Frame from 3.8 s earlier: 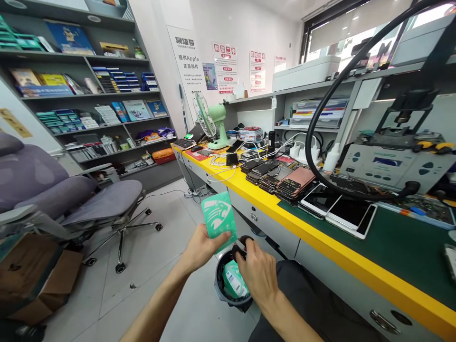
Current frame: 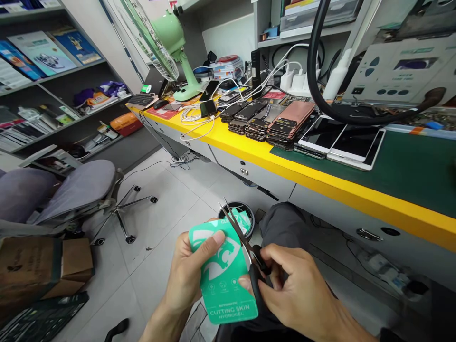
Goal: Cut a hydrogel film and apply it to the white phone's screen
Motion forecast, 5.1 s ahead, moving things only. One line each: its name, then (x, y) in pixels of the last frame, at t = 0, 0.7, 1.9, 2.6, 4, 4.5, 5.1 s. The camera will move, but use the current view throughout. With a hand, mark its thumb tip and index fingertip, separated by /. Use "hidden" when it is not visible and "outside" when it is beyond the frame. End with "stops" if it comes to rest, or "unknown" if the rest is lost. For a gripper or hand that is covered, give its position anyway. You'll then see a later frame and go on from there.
green hydrogel film sheet: (224, 271) (225, 276) (227, 279) (223, 280) (211, 286) (198, 251) (196, 238)
black-handled scissors: (249, 255) (251, 256) (254, 260) (250, 256) (249, 258) (229, 236) (231, 228)
left hand: (225, 232)/(220, 254) (227, 235)/(222, 256) (230, 237)/(224, 259) (230, 235)/(232, 252) (227, 237)/(227, 254) (214, 218)/(215, 225) (212, 213)/(213, 218)
right hand: (244, 283)/(270, 283) (244, 286)/(269, 287) (247, 285)/(282, 291) (245, 283)/(277, 288) (245, 281)/(278, 290) (222, 251)/(244, 255) (223, 237)/(238, 243)

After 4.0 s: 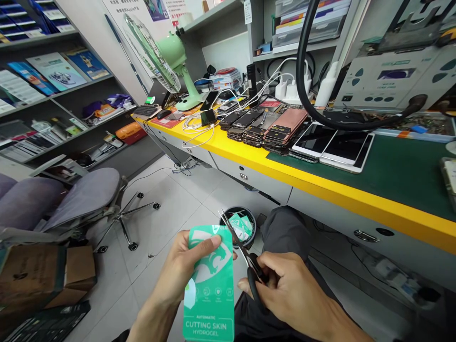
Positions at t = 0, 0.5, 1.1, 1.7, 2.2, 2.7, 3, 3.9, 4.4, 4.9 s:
green hydrogel film sheet: (209, 283) (199, 253) (197, 241) (194, 251) (189, 261) stops
black-handled scissors: (247, 258) (228, 238) (231, 231) (232, 237) (233, 250) (234, 253) (235, 253) (242, 248) (238, 251) (239, 255)
left hand: (224, 237)/(225, 254) (213, 221)/(214, 228) (212, 217)/(213, 222) (208, 225)/(215, 229) (203, 237)/(211, 243) (205, 241)/(211, 250) (207, 241)/(214, 246) (209, 241)/(216, 243) (207, 246)/(219, 244) (207, 249)/(216, 251)
right hand: (242, 280)/(274, 289) (221, 253)/(243, 257) (223, 240)/(237, 246) (225, 257)/(242, 254) (229, 277)/(255, 268) (237, 277)/(259, 271) (236, 276)/(260, 269) (238, 274)/(260, 264) (239, 272)/(262, 265) (244, 277)/(267, 267)

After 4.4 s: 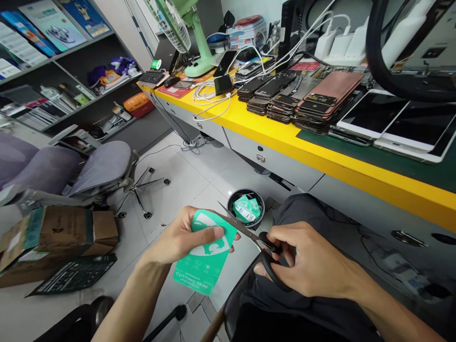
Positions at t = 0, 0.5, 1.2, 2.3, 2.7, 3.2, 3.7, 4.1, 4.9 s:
green hydrogel film sheet: (204, 252) (206, 251) (207, 253) (204, 253) (204, 248) (202, 243) (213, 255) stops
black-handled scissors: (258, 241) (258, 246) (259, 249) (259, 249) (265, 225) (247, 205) (250, 232) (251, 235) (246, 238)
left hand: (225, 234)/(237, 232) (225, 238)/(234, 239) (225, 239)/(234, 241) (225, 237)/(228, 246) (224, 230)/(231, 229) (208, 210)/(215, 215) (214, 215)/(209, 238) (215, 216)/(210, 244) (215, 215)/(208, 238)
right hand: (259, 264)/(287, 260) (264, 269)/(294, 264) (266, 268)/(297, 266) (265, 270)/(298, 270) (260, 249)/(288, 246) (242, 216)/(253, 229) (239, 260)/(266, 251) (241, 266)/(269, 260) (238, 267)/(267, 267)

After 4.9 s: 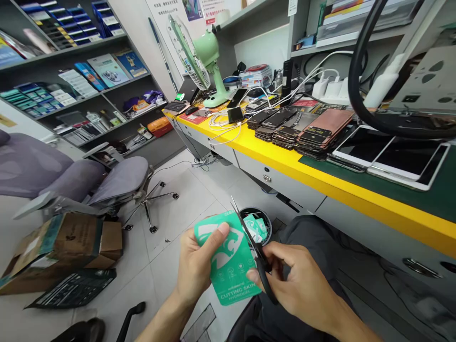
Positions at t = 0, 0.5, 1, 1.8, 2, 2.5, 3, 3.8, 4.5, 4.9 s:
green hydrogel film sheet: (228, 259) (232, 259) (233, 264) (235, 270) (234, 270) (233, 267) (225, 254) (239, 268) (228, 270) (226, 271)
black-handled scissors: (254, 250) (257, 248) (259, 249) (259, 253) (260, 253) (260, 249) (261, 219) (256, 236) (250, 247) (247, 247)
left hand: (230, 225)/(222, 245) (230, 226)/(223, 248) (231, 229)/(223, 251) (232, 231)/(222, 255) (231, 231)/(222, 255) (231, 228)/(226, 247) (233, 226)/(234, 232) (259, 245)/(248, 260) (248, 253)/(234, 259) (246, 253)/(242, 263)
right hand: (247, 276)/(274, 279) (253, 272)/(278, 283) (256, 274)/(288, 284) (253, 277)/(283, 290) (252, 277)/(282, 289) (252, 275)/(285, 284) (265, 236)/(272, 238) (272, 260)/(267, 243) (236, 230)/(240, 235) (238, 206)/(239, 208)

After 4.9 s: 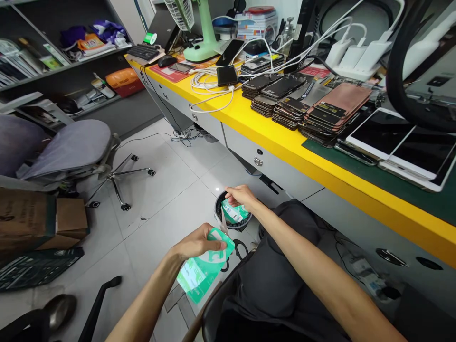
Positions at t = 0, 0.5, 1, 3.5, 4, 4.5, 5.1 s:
green hydrogel film sheet: (205, 265) (205, 262) (204, 272) (285, 252) (334, 225) (366, 203) (409, 207)
black-handled scissors: (231, 241) (233, 245) (229, 248) outside outside stops
left hand: (229, 246)/(223, 254) (227, 247)/(219, 254) (228, 259)/(218, 266) (311, 224)/(284, 209) (348, 179)/(320, 183) (341, 162)/(322, 167) (340, 231)/(306, 150)
right hand: (222, 191)/(223, 192) (213, 224)/(220, 224) (218, 200)/(221, 202) outside (412, 292)/(444, 227) outside/(419, 241) unknown

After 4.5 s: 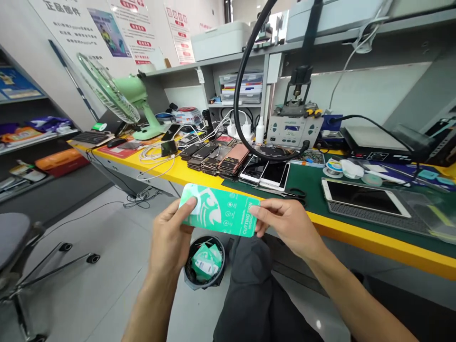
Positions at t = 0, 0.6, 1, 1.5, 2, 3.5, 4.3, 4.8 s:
green hydrogel film sheet: (219, 211) (224, 207) (218, 224) (236, 223) (244, 229) (248, 215) (256, 223) (256, 229)
left hand: (198, 197)/(201, 200) (208, 229)/(193, 194) (229, 241)/(216, 202) (241, 244)/(236, 205) (231, 235)/(235, 223) (233, 214)/(229, 190) (264, 238)/(260, 206) (267, 239)/(266, 216)
right hand: (249, 207)/(253, 221) (269, 217)/(257, 219) (236, 258)/(232, 237) (255, 218)/(253, 220) (265, 229)/(262, 222) (264, 229)/(253, 221) (282, 218)/(272, 229) (290, 212)/(271, 226)

